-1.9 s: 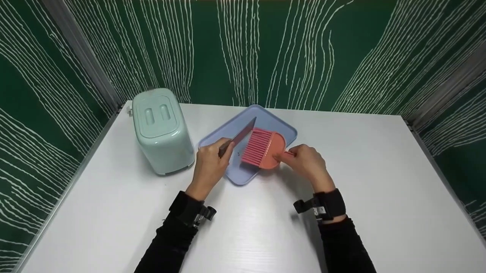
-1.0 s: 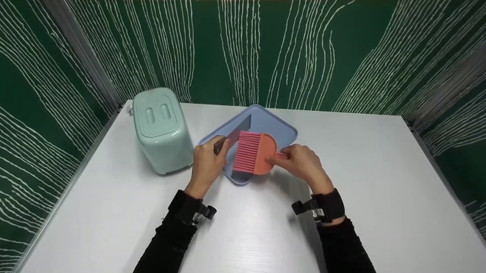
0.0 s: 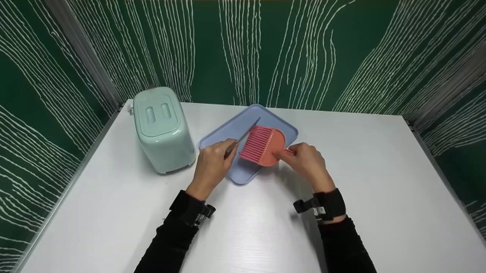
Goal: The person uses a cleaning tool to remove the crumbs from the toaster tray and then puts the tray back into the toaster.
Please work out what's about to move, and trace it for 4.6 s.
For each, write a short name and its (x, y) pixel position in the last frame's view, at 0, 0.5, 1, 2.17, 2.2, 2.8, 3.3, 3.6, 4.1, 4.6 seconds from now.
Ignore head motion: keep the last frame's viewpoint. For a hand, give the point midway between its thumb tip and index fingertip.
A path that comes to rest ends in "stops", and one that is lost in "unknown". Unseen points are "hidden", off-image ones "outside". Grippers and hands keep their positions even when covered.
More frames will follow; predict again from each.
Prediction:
orange hand brush with pink bristles: (267, 147) (265, 149) (267, 148) (261, 150) (262, 150) (266, 148) (265, 147) (267, 147) (264, 151) (258, 158)
right hand: (294, 156) (293, 158) (294, 157) (290, 158) (290, 158) (293, 157) (293, 157) (295, 156) (292, 159) (286, 165)

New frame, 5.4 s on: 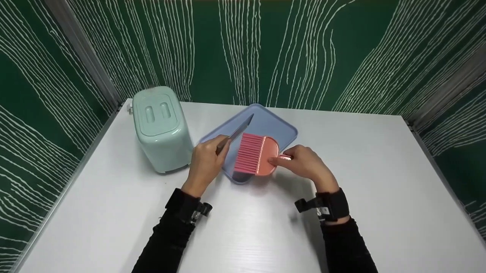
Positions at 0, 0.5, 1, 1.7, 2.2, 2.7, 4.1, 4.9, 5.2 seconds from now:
orange hand brush with pink bristles: (261, 155) (268, 147) (280, 139) (300, 131) (318, 132) (330, 139) (327, 149) stops
right hand: (289, 163) (295, 157) (305, 150) (321, 145) (335, 145) (347, 152) (348, 155) (305, 145) (284, 145)

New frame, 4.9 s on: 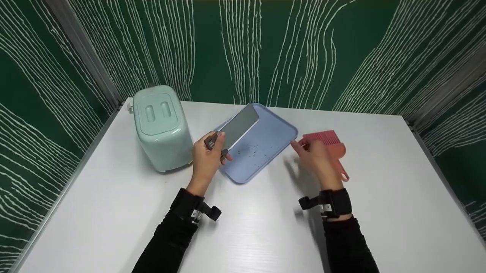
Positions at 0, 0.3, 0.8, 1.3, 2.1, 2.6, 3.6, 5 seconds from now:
metal toaster crumb tray: (238, 129) (240, 130) (251, 135) (255, 136) (259, 131) (249, 135) (218, 170) (182, 187)
left hand: (234, 138) (235, 138) (243, 143) (253, 150) (253, 137) (214, 122) (179, 133) (178, 132)
right hand: (305, 145) (284, 145) (257, 154) (251, 153) (259, 143) (253, 151) (228, 186) (194, 202)

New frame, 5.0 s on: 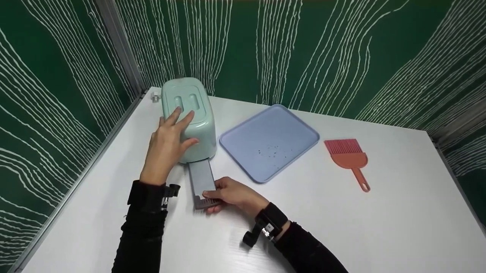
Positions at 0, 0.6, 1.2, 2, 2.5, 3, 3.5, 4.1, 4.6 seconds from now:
metal toaster crumb tray: (203, 180) (200, 175) (199, 172) (198, 169) (198, 167) (197, 166) stops
right hand: (213, 196) (210, 183) (211, 174) (212, 169) stops

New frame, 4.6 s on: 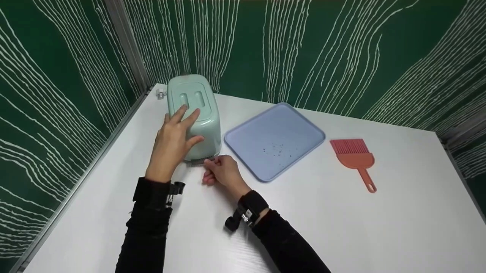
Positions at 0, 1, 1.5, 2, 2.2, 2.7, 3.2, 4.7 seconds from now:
right hand: (215, 164) (215, 164) (216, 164) (216, 164) (216, 164) (215, 162) (215, 162) (245, 157)

